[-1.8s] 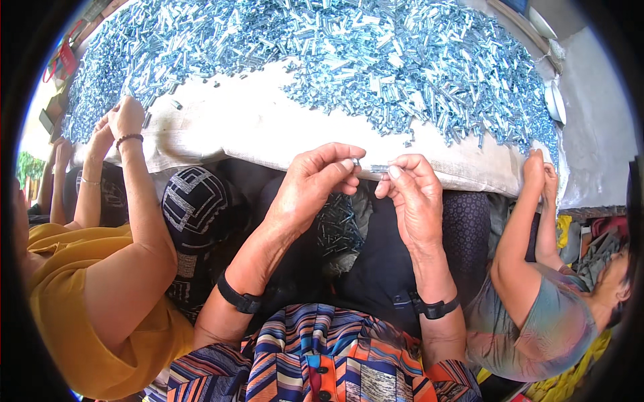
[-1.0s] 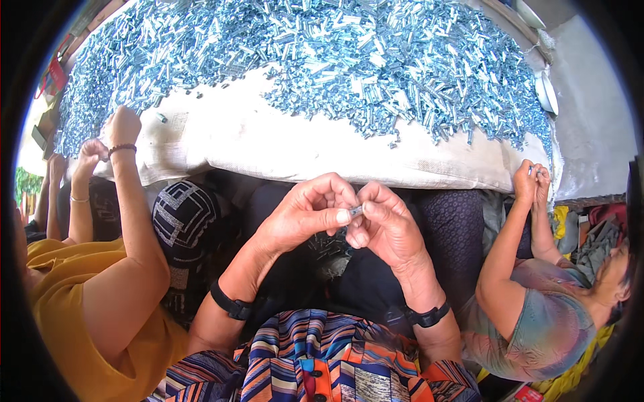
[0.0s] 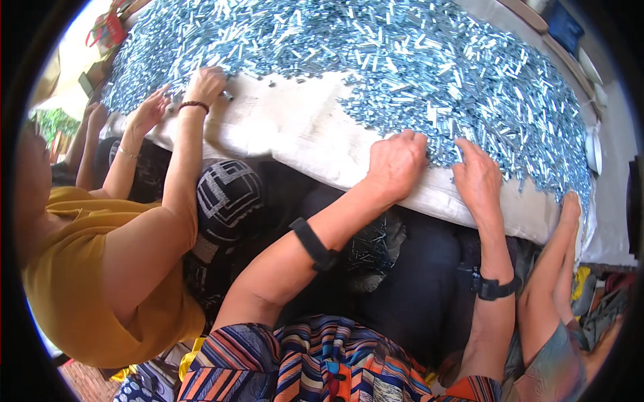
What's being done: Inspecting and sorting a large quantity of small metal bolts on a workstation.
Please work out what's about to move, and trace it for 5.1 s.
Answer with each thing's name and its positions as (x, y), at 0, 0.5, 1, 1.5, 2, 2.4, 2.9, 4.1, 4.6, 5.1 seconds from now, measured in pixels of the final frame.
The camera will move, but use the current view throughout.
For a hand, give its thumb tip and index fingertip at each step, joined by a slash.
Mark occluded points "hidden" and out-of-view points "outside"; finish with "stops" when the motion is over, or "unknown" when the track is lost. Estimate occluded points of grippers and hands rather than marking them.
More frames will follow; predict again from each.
metal anchor sleeve: hidden (458, 178) (424, 208) (409, 241) hidden hidden hidden hidden hidden hidden
small metal plug: hidden (407, 168) (411, 203) hidden hidden hidden hidden hidden hidden hidden
metal anchor sleeve: hidden hidden hidden hidden hidden hidden (450, 168) (417, 205) (396, 255) hidden
small metal plug: hidden hidden hidden hidden hidden hidden (381, 140) (405, 202) hidden hidden
left hand: (422, 159)/(414, 151) (406, 174)/(409, 174) (406, 205)/(411, 201) (404, 252)/(401, 239) (402, 253)/(398, 248) (379, 157)/(373, 151) (384, 146)/(378, 138) (408, 210)/(407, 200) (394, 270)/(389, 249) (395, 157)/(395, 148)
right hand: (462, 161)/(459, 143) (471, 181)/(472, 175) (439, 212)/(440, 208) (427, 236)/(422, 238) (459, 171)/(459, 170) (464, 142)/(469, 142) (455, 177)/(456, 168) (436, 206)/(433, 209) (412, 242)/(408, 246) (463, 144)/(462, 135)

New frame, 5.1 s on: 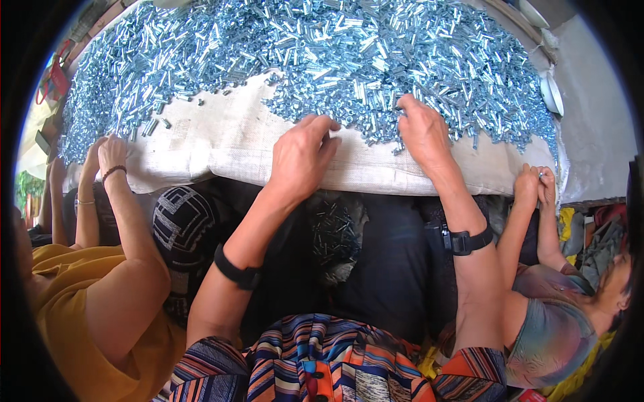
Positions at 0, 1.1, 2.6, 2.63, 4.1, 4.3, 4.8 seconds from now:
metal anchor sleeve: hidden hidden hidden hidden (364, 194) (363, 219) hidden
left hand: (335, 143)/(334, 134) (351, 165)/(356, 162) (330, 136)/(325, 125) (332, 135)/(327, 125) (349, 189)/(344, 189) (355, 220)/(352, 217) (308, 156)/(304, 152)
right hand: (407, 115)/(405, 106) (396, 168)/(393, 165) (392, 106)/(390, 93) (393, 106)/(392, 94) (384, 191)/(379, 194) (382, 213)/(377, 218) (395, 130)/(398, 127)

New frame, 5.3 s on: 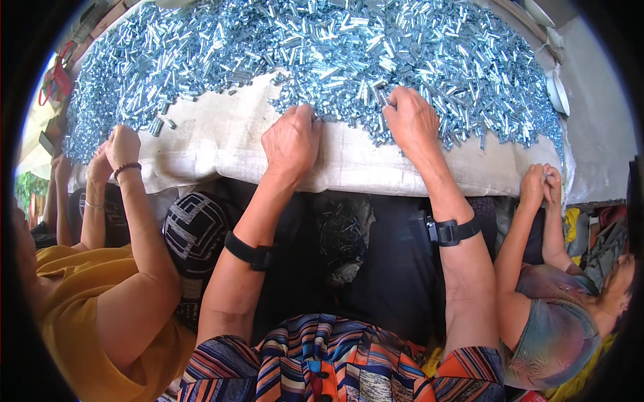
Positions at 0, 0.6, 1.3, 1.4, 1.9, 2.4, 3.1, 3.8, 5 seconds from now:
metal anchor sleeve: hidden (366, 174) (365, 216) (368, 229) hidden hidden hidden hidden hidden
metal anchor sleeve: hidden hidden hidden hidden hidden hidden (381, 168) (362, 190) hidden
left hand: (320, 125)/(308, 120) (347, 176)/(339, 167) (355, 219)/(348, 210) (357, 234)/(353, 221) (297, 148)/(290, 144) (311, 128)/(297, 124) (335, 164)/(334, 161) (347, 188)/(347, 181) (309, 118)/(301, 112)
right hand: (394, 107)/(398, 102) (378, 183)/(377, 175) (381, 219)/(380, 213) (381, 230)/(378, 226) (390, 110)/(390, 99) (388, 116)/(392, 107) (394, 171)/(393, 170) (381, 188)/(378, 188) (368, 99)/(372, 92)

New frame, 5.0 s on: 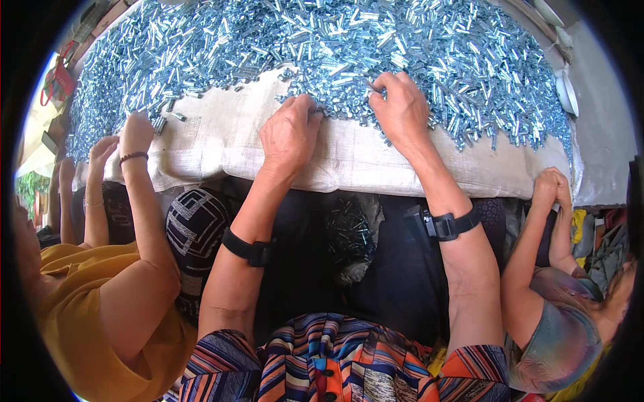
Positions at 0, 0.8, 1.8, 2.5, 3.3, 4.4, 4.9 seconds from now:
metal anchor sleeve: hidden (371, 177) (369, 225) hidden hidden hidden hidden
left hand: (318, 115)/(309, 109) (345, 167)/(354, 165) (359, 223)/(359, 218) (289, 133)/(283, 129) (315, 126)/(324, 125) (362, 201)/(360, 202) (346, 190)/(343, 180)
right hand: (378, 96)/(382, 89) (381, 184)/(379, 177) (385, 223)/(381, 228) (389, 200)/(389, 195) (394, 145)/(395, 139) (388, 209)/(382, 215) (381, 211)/(377, 211)

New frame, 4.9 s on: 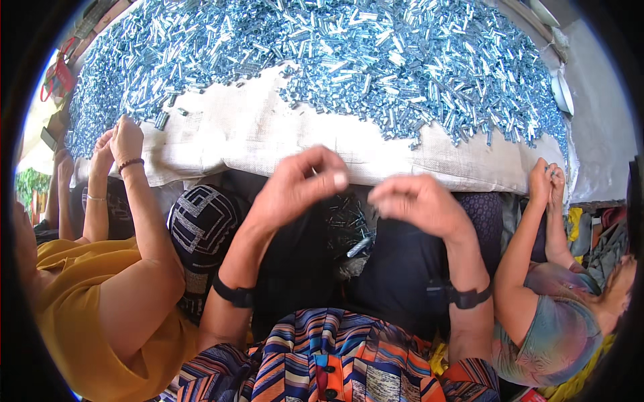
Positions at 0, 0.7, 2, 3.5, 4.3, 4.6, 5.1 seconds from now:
metal anchor sleeve: hidden hidden (371, 178) (370, 222) hidden hidden hidden
metal anchor sleeve: hidden hidden hidden hidden hidden (417, 115) (380, 181)
small metal plug: hidden hidden hidden hidden hidden (340, 125) (376, 166)
left hand: (345, 181)/(342, 172) (347, 105)/(344, 99) (354, 168)/(358, 169) (360, 214)/(357, 211) (329, 117)/(328, 111) (333, 126)/(334, 124) (365, 164)/(370, 161)
right hand: (380, 202)/(376, 203) (367, 87)/(370, 78) (386, 186)/(375, 174) (384, 226)/(374, 219) (420, 88)/(426, 87) (424, 116)/(422, 116) (383, 200)/(374, 171)

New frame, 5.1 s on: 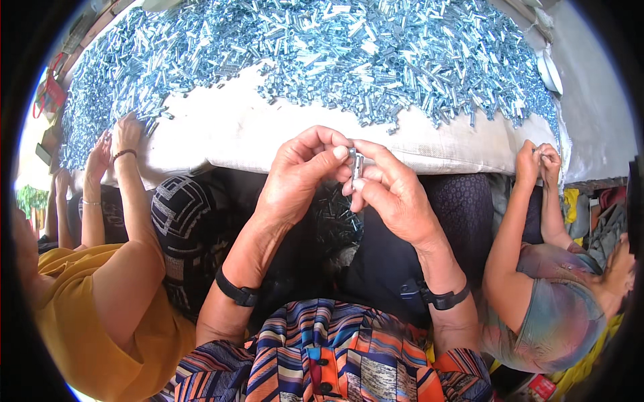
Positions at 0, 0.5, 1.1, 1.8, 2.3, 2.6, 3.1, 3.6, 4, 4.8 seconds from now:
metal anchor sleeve: (357, 167) (368, 164) (358, 176) (355, 173) (354, 180) (349, 203) hidden hidden hidden hidden
small metal plug: (351, 151) (356, 164) hidden hidden hidden hidden hidden hidden hidden hidden
metal anchor sleeve: hidden hidden hidden hidden hidden hidden hidden (409, 114) (408, 118) (358, 148)
left hand: (340, 149)/(345, 147) (346, 165)/(348, 159) (346, 178)/(338, 175) (335, 168)/(344, 166) (336, 175)/(341, 175) (340, 202)/(338, 200) (319, 148)/(317, 146) (319, 113)/(313, 109) (324, 107)/(313, 104) (321, 138)/(321, 138)
right hand: (361, 185)/(352, 157) (385, 159)/(381, 161) (374, 173)/(373, 178) (372, 175)/(370, 173) (368, 182)/(367, 179) (362, 198)/(361, 199) (415, 116)/(415, 109) (419, 124)/(422, 121) (415, 128)/(419, 121) (366, 156)/(363, 135)

